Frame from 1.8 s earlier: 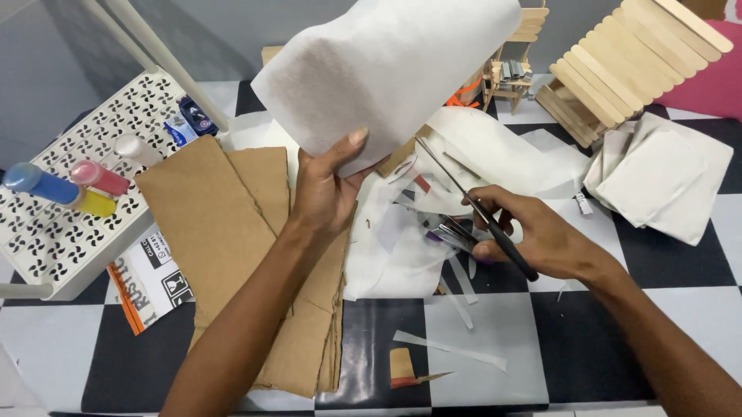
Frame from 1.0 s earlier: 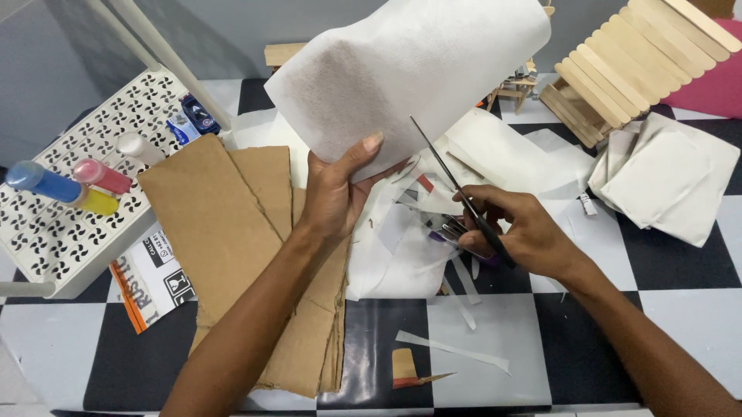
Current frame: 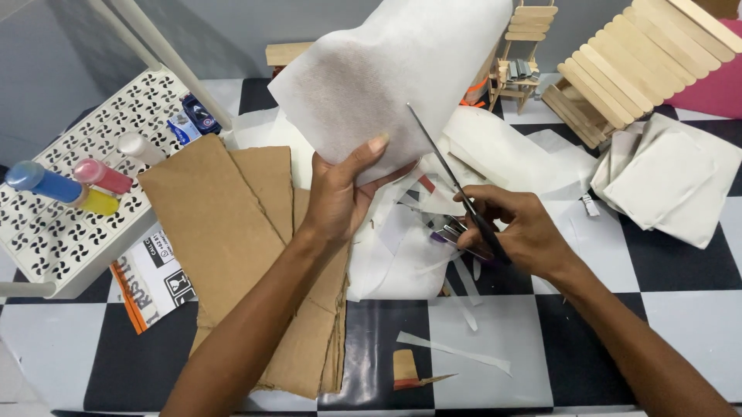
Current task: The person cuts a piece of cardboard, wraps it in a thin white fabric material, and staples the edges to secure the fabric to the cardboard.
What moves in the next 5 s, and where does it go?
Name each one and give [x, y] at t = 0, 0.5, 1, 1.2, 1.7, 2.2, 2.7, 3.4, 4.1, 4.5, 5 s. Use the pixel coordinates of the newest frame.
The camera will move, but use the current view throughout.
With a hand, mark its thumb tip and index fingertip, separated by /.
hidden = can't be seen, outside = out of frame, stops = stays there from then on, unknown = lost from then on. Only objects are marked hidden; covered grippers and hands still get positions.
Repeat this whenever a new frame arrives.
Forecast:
black-handled scissors: [464, 196] [464, 188] [465, 189] [465, 187] [460, 184] [456, 174] [464, 162] [471, 142] [478, 171] [495, 192] [495, 192]
cardboard piece covered in white fabric: [347, 104] [360, 113] [362, 114] [370, 118] [371, 120] [374, 122] [394, 132] [401, 135] [399, 128] [423, 150] [435, 168]
large thin white fabric sheet: [443, 52] [469, 54] [472, 56] [485, 62] [470, 59] [466, 61] [500, 52] [495, 55] [387, 108] stops
left hand: [385, 136]/[366, 110] [392, 148]/[375, 121] [396, 148]/[381, 126] [402, 155]/[391, 135] [403, 155]/[396, 134] [403, 160]/[398, 132] [420, 167]/[417, 135] [421, 168]/[421, 138] [411, 160]/[414, 153] [431, 179]/[431, 183] [434, 195]/[436, 190]
right hand: [457, 240]/[454, 201] [454, 237]/[454, 188] [454, 236]/[453, 190] [453, 232]/[453, 187] [449, 235]/[447, 186] [446, 233]/[445, 182] [453, 223]/[448, 168] [454, 207]/[457, 158] [499, 198]/[487, 165] [457, 118]/[460, 114] [455, 145]/[454, 136]

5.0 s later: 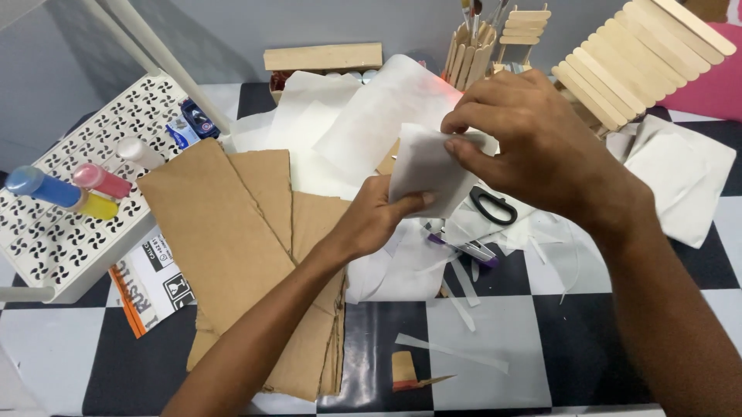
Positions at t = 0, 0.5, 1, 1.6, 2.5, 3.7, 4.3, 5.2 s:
cardboard piece covered in white fabric: [431, 170] [429, 142] [429, 129] [394, 118] [396, 126] [396, 113] [406, 110] [408, 125]
left hand: [431, 197]/[433, 192] [402, 161]/[406, 135] [396, 153]/[389, 125] [381, 154]/[385, 149] [377, 148]/[383, 143] [418, 164]/[409, 150] [426, 160]/[416, 158] [426, 169]/[421, 168]
right hand: [451, 147]/[450, 138] [482, 128]/[483, 130] [466, 143]/[464, 119] [427, 163]/[420, 144] [426, 167]/[412, 158] [415, 162]/[414, 154] [415, 177]/[416, 158] [423, 185]/[427, 164]

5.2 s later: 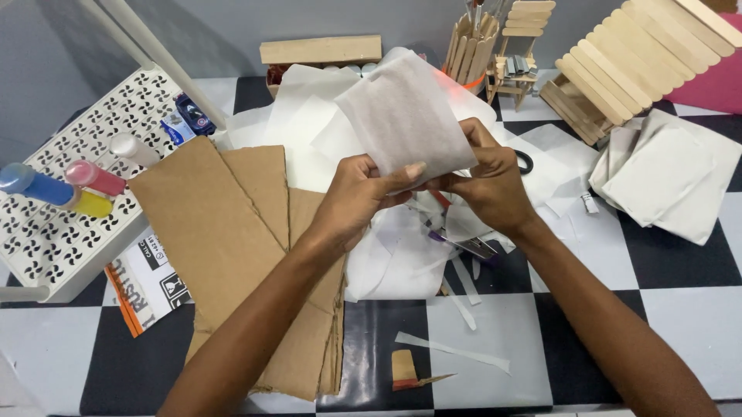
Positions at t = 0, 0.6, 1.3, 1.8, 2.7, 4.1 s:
cardboard piece covered in white fabric: [406, 120] [396, 112] [395, 117] [405, 136] [395, 122] [409, 115]
left hand: [425, 167]/[419, 165] [422, 158]/[417, 154] [410, 146]/[415, 151] [414, 164]/[415, 179] [416, 158]/[415, 162] [435, 175]/[427, 171]
right hand: [421, 183]/[426, 161] [418, 167]/[419, 166] [412, 178]/[416, 163] [419, 187]/[423, 175] [423, 169]/[421, 171] [421, 165]/[422, 176]

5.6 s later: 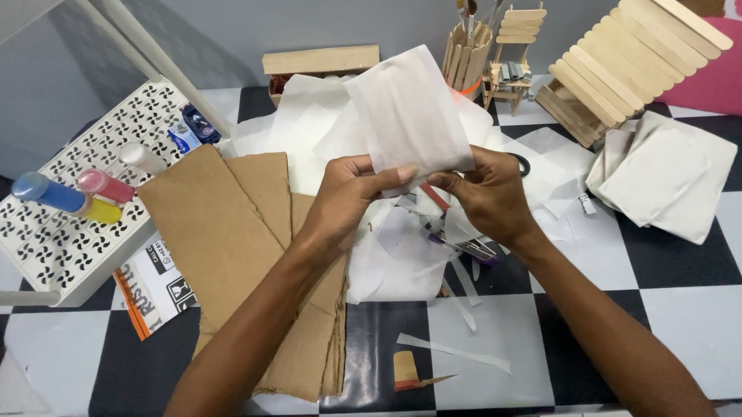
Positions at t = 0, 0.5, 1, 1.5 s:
cardboard piece covered in white fabric: [409, 116] [405, 128] [412, 141] [392, 112]
left hand: [419, 171]/[418, 167] [418, 182]/[419, 178] [422, 197]/[431, 198] [417, 170]/[412, 169]
right hand: [431, 176]/[426, 162] [431, 186]/[428, 171] [439, 196]/[438, 180] [426, 172]/[421, 175]

